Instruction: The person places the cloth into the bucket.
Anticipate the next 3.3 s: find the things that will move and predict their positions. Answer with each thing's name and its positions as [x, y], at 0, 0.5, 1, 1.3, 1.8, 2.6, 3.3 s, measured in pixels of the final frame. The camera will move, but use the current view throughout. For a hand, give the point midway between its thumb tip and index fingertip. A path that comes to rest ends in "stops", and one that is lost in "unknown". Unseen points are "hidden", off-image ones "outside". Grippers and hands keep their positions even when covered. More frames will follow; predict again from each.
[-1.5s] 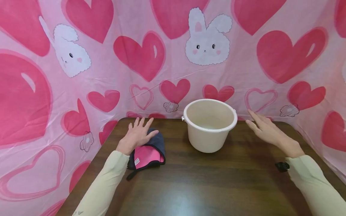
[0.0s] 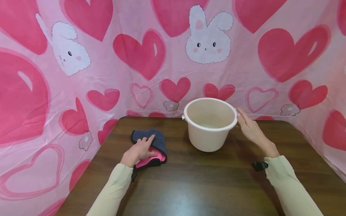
dark gray and pink cloth: [152, 148] [154, 149] [153, 150] [154, 148] [158, 134] [166, 109] [192, 92]
left hand: [155, 146] [152, 146] [152, 143] [152, 137] [151, 124] [154, 99] [179, 84]

